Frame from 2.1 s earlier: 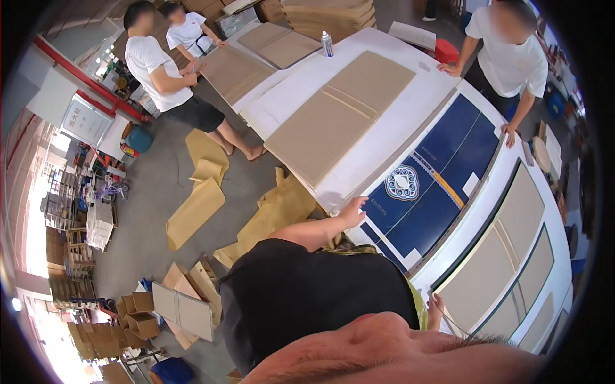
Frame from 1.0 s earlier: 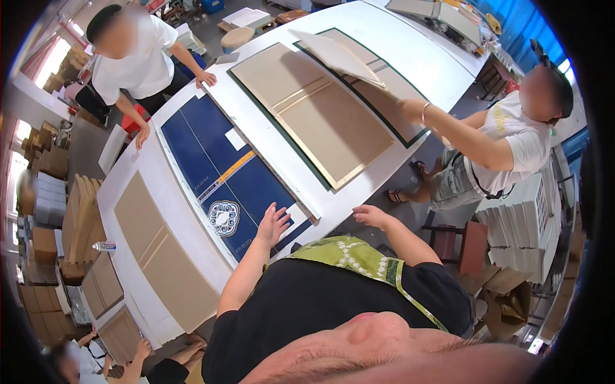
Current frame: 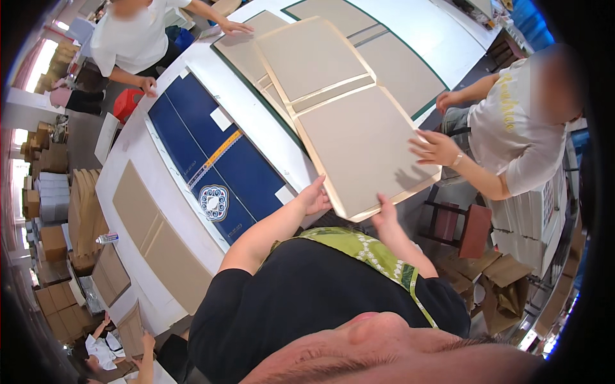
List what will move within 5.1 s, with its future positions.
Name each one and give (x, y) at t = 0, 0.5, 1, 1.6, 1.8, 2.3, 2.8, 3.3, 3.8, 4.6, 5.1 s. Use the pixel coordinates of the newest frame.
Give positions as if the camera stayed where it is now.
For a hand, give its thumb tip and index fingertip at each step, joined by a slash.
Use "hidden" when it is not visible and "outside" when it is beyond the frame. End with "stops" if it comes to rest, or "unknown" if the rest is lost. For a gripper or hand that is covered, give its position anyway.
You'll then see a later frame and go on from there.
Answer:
gold-edged cardboard box cover: (333, 97) (325, 102) (289, 112) (261, 143) (240, 145) (177, 167) (175, 159) (178, 160) (180, 155) stops
left hand: (324, 175)/(336, 180) (308, 190)/(311, 183) (287, 186)/(289, 176) (269, 186)/(270, 173) (250, 193)/(252, 179) (209, 233)/(208, 220) (221, 230)/(211, 225) (220, 232)/(204, 225) (238, 231)/(225, 215) (251, 226)/(251, 212) (264, 224)/(257, 208)
right hand: (378, 193)/(373, 188) (426, 170)/(414, 171) (396, 163)/(389, 157) (394, 180)/(388, 170) (380, 182)/(374, 170) (309, 184)/(305, 173) (286, 175)/(287, 168) (287, 178)/(289, 170) (286, 181)/(286, 173) (274, 169)/(264, 182) (268, 196)/(258, 180)

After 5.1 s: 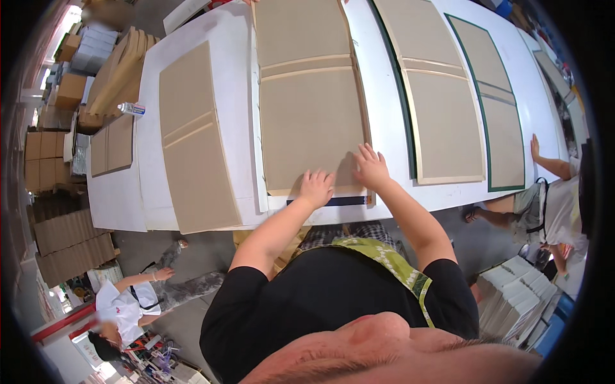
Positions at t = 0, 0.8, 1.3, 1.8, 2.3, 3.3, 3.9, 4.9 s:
gold-edged cardboard box cover: (307, 70) (294, 71) (294, 71) (294, 71) (294, 71) (279, 79) (289, 60) (270, 57)
left hand: (332, 193)/(334, 173) (296, 185)/(285, 167) (258, 170)/(255, 163) (260, 167)/(256, 156) (281, 167)/(270, 153) (251, 175)/(249, 165) (212, 122)/(212, 118) (210, 94)/(199, 91)
right hand: (357, 171)/(358, 151) (369, 137)/(377, 122) (353, 142)/(357, 125) (362, 135)/(372, 122) (367, 145)/(376, 130) (337, 179)/(333, 169) (386, 114)/(388, 107) (405, 80)/(408, 78)

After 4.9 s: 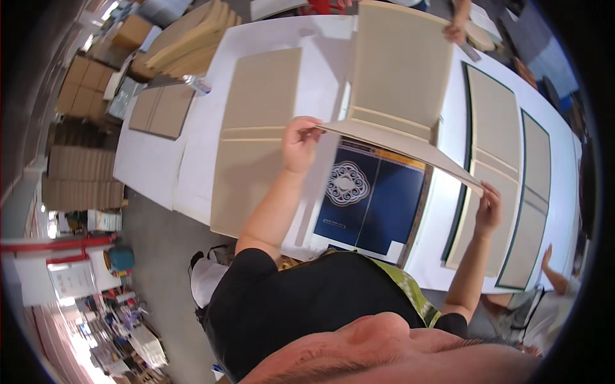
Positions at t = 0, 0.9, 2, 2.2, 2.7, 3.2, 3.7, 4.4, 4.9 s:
gold-edged cardboard box cover: (389, 125) (395, 106) (415, 100) (409, 91) (412, 94) (415, 102) (415, 102) (414, 163) (407, 155)
left hand: (318, 132)/(311, 127) (327, 82)/(322, 83) (359, 92)/(354, 85) (351, 85)/(345, 79) (408, 89)/(407, 80) (436, 89)/(435, 81) (433, 102)/(430, 94) (358, 233)/(344, 225) (381, 230)/(384, 229)
right hand: (483, 192)/(486, 192) (422, 133)/(420, 116) (405, 106)/(399, 90) (434, 108)/(430, 90) (444, 102)/(441, 90) (453, 93)/(452, 89) (472, 111)/(468, 108) (423, 249)/(426, 240) (402, 250)/(397, 237)

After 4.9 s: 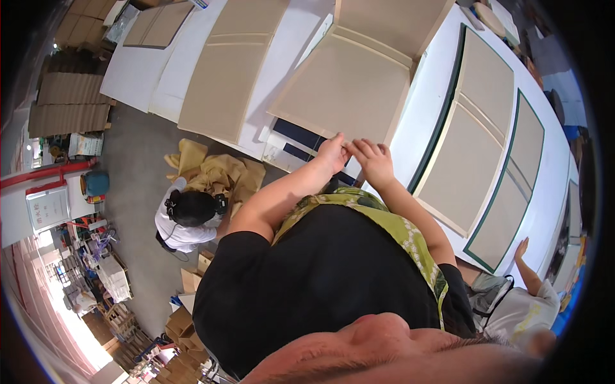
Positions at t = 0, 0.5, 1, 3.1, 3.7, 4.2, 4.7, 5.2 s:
left hand: (342, 135)/(346, 136) (347, 135)/(349, 136) (329, 131)/(328, 128) (279, 107)/(284, 111) (282, 102)/(288, 104) (283, 110)/(289, 112) (304, 123)/(305, 121) (327, 123)/(330, 126)
right hand: (362, 158)/(356, 140) (366, 153)/(357, 136) (349, 154)/(339, 137) (382, 161)/(377, 162) (376, 144)/(372, 141) (376, 144)/(371, 143) stops

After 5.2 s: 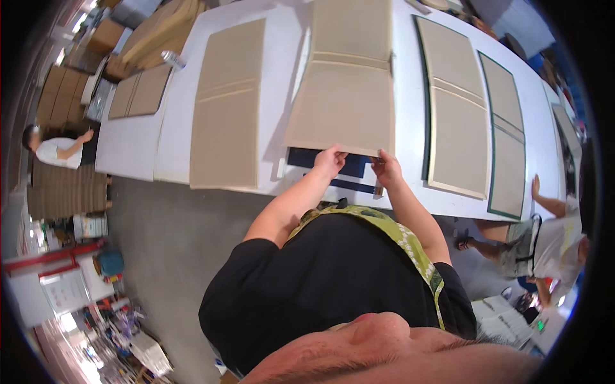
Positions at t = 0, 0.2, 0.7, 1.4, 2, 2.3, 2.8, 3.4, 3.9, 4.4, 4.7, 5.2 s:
gold-edged cardboard box cover: (351, 63) (351, 58) (463, 49) (456, 89) stops
green-edged cardboard box cover: (507, 131) (507, 131) (507, 131) (507, 131) (507, 131) (507, 131) (507, 131) (513, 125) (524, 126) (512, 128) (514, 112) (474, 94)
left hand: (334, 144)/(338, 146) (317, 133)/(335, 137) (313, 168)/(318, 166) (314, 181)/(316, 179) (315, 177)/(317, 179) (314, 174)/(316, 176) (312, 178)/(314, 179) (307, 188)/(305, 187) (403, 169)/(401, 168) (478, 156)/(476, 149) (477, 134)/(480, 124) (432, 137)/(430, 133)
right hand: (381, 149)/(377, 150) (387, 139)/(384, 137) (520, 142)/(515, 142) (426, 179)/(429, 173) (530, 182)/(545, 180) (547, 191)/(557, 192) (474, 212)/(477, 213) (487, 205)/(484, 206) (512, 188)/(509, 185) (467, 203)/(464, 195) (467, 200)/(468, 197) (454, 195)/(458, 192)

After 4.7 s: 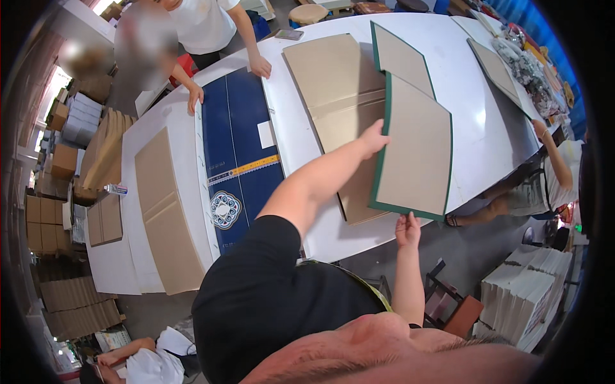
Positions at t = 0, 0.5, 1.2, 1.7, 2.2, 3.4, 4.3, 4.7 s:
green-edged cardboard box cover: (411, 94) (359, 103) (353, 106) (294, 124) stops
gray-edged cardboard box cover: (500, 77) (500, 77) (500, 77) (439, 116) (353, 187) (213, 161) (210, 156) (203, 159)
left hand: (389, 142)/(389, 127) (347, 169)/(344, 166) (351, 177)/(344, 167) (406, 110)/(413, 127) (308, 253)/(315, 242) (212, 244)/(211, 232) (226, 249)/(213, 230) (248, 249)/(241, 227)
right hand: (411, 214)/(412, 210) (397, 214)/(401, 208) (482, 204)/(476, 200) (514, 213)/(508, 206) (413, 276)/(408, 272) (304, 230)/(304, 218) (303, 216)/(310, 206) (306, 217)/(311, 207)

